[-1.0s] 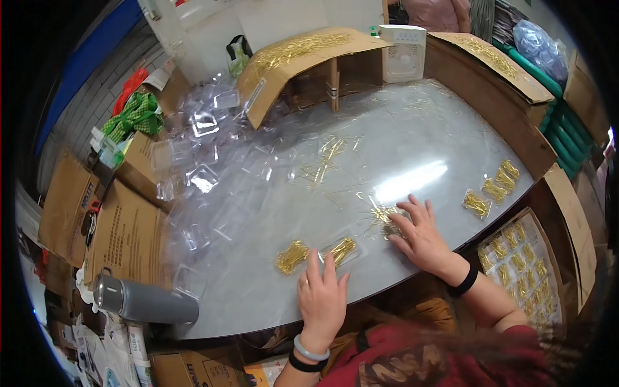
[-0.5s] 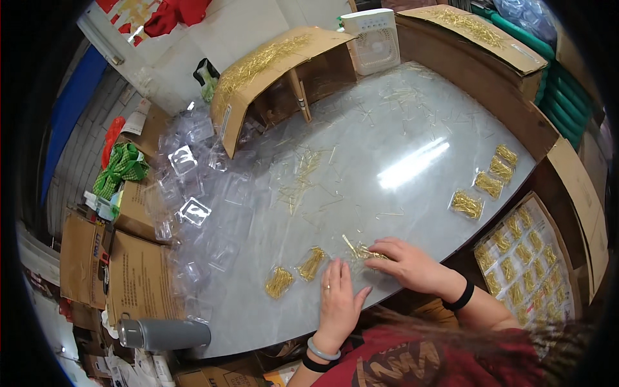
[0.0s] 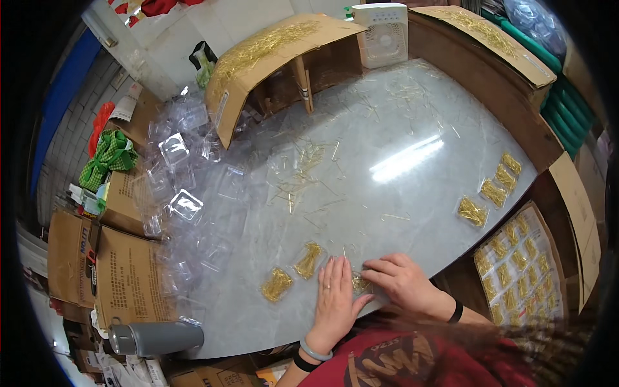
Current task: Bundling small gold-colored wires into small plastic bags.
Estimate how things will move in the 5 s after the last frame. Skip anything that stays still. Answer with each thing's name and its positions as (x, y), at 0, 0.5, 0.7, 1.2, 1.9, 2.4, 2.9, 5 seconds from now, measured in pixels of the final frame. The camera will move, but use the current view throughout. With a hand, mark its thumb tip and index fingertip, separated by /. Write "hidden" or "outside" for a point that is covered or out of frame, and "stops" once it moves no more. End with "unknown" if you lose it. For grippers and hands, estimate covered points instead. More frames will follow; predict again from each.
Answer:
bunch of loose gold wires: (360, 282) (359, 285) (365, 285) (365, 284) (350, 282) (346, 282) (370, 284) (353, 285)
left hand: (371, 295)/(346, 261) (366, 292)/(345, 262) (364, 296)/(355, 268) (365, 295)/(353, 268) (343, 307)/(327, 281) (357, 306)/(330, 270) (366, 300)/(362, 274) (357, 306)/(340, 272)
right hand: (379, 282)/(368, 268) (375, 292)/(362, 278) (373, 289)/(367, 269) (371, 293)/(364, 261) (352, 306)/(352, 268) (366, 296)/(356, 276) (377, 285)/(367, 250) (369, 291)/(357, 265)

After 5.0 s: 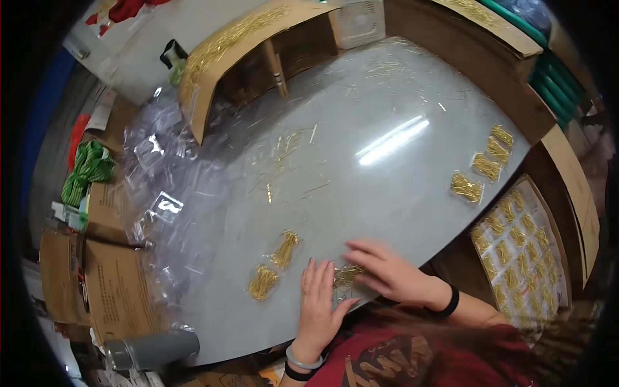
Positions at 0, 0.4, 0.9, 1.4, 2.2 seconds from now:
bunch of loose gold wires: (345, 276) (350, 279) (334, 282) (338, 285) hidden
left hand: (353, 297)/(330, 262) (353, 288)/(338, 256) (335, 303)/(312, 275) (339, 300)/(326, 271) (339, 283)/(324, 261)
right hand: (363, 280)/(347, 254) (367, 288)/(341, 255) (362, 282)/(347, 274) (358, 286)/(344, 274) (349, 274)/(338, 262)

